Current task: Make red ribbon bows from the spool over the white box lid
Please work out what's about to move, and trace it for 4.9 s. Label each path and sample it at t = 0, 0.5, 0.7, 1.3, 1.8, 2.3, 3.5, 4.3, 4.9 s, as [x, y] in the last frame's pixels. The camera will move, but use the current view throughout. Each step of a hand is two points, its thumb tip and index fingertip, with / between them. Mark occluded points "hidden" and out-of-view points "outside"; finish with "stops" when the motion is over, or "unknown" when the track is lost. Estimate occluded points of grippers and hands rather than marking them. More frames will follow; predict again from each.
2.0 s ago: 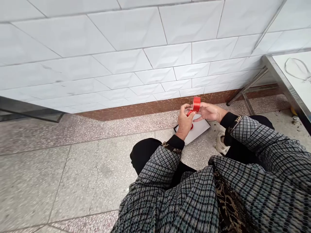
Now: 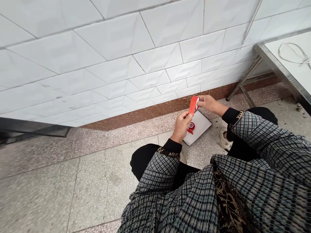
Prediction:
red ribbon spool: [195, 102] [193, 105] [193, 106] [194, 107] [192, 108] [197, 101] [193, 105] [192, 110] [194, 106]
left hand: [195, 111]/[191, 117] [195, 111]/[194, 116] [195, 111]/[193, 117] [195, 112]/[191, 107] [196, 113]/[191, 108] [194, 110]/[192, 115] [196, 110]/[191, 115] [196, 112]/[192, 110] [194, 110]/[191, 113]
right hand: [196, 105]/[193, 105] [193, 108]/[192, 107] [191, 109]/[192, 108] [190, 108]/[191, 109] [191, 110]/[188, 106] [199, 102]/[193, 99] [191, 109]/[191, 108] [194, 111]/[191, 107] [198, 108]/[194, 105]

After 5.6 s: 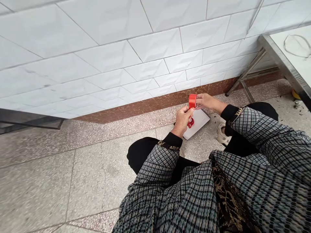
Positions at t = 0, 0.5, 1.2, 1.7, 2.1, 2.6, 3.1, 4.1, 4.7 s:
red ribbon spool: [192, 100] [192, 101] [193, 106] [193, 104] [195, 98] [194, 97] [192, 100] [193, 104] [196, 94]
left hand: [196, 106]/[192, 112] [195, 106]/[189, 104] [196, 109]/[192, 110] [194, 105]/[190, 107] [193, 105]/[190, 110] [195, 105]/[189, 111] [196, 106]/[190, 112] [196, 109]/[191, 106] [194, 104]/[190, 109]
right hand: [192, 104]/[192, 101] [189, 103]/[190, 103] [196, 107]/[187, 101] [196, 104]/[187, 99] [198, 100]/[191, 95] [196, 100]/[189, 93] [192, 104]/[188, 99] [193, 107]/[188, 101] [198, 96]/[192, 91]

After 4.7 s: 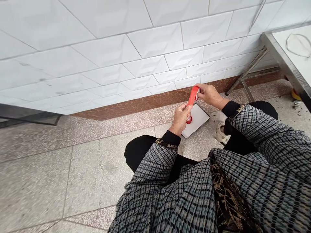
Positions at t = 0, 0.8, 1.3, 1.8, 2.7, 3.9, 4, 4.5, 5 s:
red ribbon spool: [196, 93] [193, 96] [193, 97] [193, 99] stops
left hand: [193, 102]/[190, 107] [195, 102]/[193, 109] [194, 103]/[190, 110] [196, 103]/[191, 110] [196, 102]/[191, 100] [195, 103]/[193, 108] [195, 103]/[194, 108] [195, 105]/[194, 109] [194, 106]/[188, 103]
right hand: [198, 95]/[192, 89] [189, 99]/[190, 97] [191, 100]/[192, 98] [191, 101]/[191, 99] [188, 103]/[191, 102] [193, 99]/[189, 98] [193, 100]/[190, 99] [192, 101]/[190, 98] [187, 101]/[189, 101]

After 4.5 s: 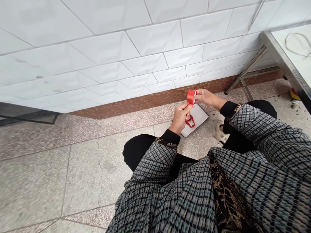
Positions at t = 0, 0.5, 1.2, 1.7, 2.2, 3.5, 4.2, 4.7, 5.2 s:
left hand: [194, 103]/[193, 108] [193, 104]/[188, 101] [195, 105]/[190, 103] [194, 102]/[189, 109] [194, 103]/[189, 108] [196, 105]/[190, 111] [195, 103]/[190, 109] [194, 103]/[188, 111] [195, 105]/[190, 104]

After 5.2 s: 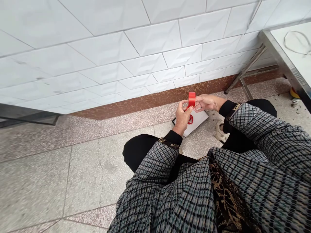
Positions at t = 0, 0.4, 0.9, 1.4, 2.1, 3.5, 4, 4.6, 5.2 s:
red ribbon spool: [192, 99] [192, 100] [190, 102] [195, 95] [192, 97] [191, 94] [191, 97] [191, 97] [197, 90]
left hand: [195, 104]/[189, 103] [195, 104]/[191, 101] [194, 105]/[190, 103] [192, 100]/[188, 107] [192, 100]/[190, 107] [193, 98]/[192, 107] [192, 103]/[186, 102] [195, 100]/[190, 97] [193, 93]/[190, 97]
right hand: [188, 101]/[190, 102] [187, 102]/[189, 104] [191, 104]/[190, 99] [197, 98]/[192, 91] [194, 99]/[191, 98] [189, 98]/[191, 98] [188, 99]/[190, 99] [187, 100]/[189, 100] [200, 93]/[193, 90]

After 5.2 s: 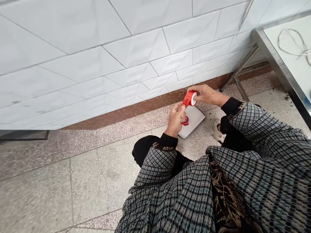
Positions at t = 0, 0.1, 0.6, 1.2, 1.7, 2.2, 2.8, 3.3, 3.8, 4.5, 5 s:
left hand: [187, 102]/[186, 105] [187, 103]/[186, 109] [190, 103]/[187, 110] [191, 102]/[191, 110] [191, 103]/[191, 111] [187, 101]/[190, 110] [190, 102]/[186, 103] [192, 102]/[190, 99] [191, 104]/[188, 104] [187, 101]/[185, 110] [190, 103]/[190, 109]
right hand: [195, 99]/[188, 97] [195, 98]/[188, 94] [194, 99]/[188, 96] [192, 99]/[188, 96] [192, 99]/[189, 96] [191, 98]/[188, 96] [188, 101]/[187, 98] [188, 101]/[187, 100] [193, 103]/[188, 100] [190, 100]/[186, 95] [187, 100]/[187, 98]

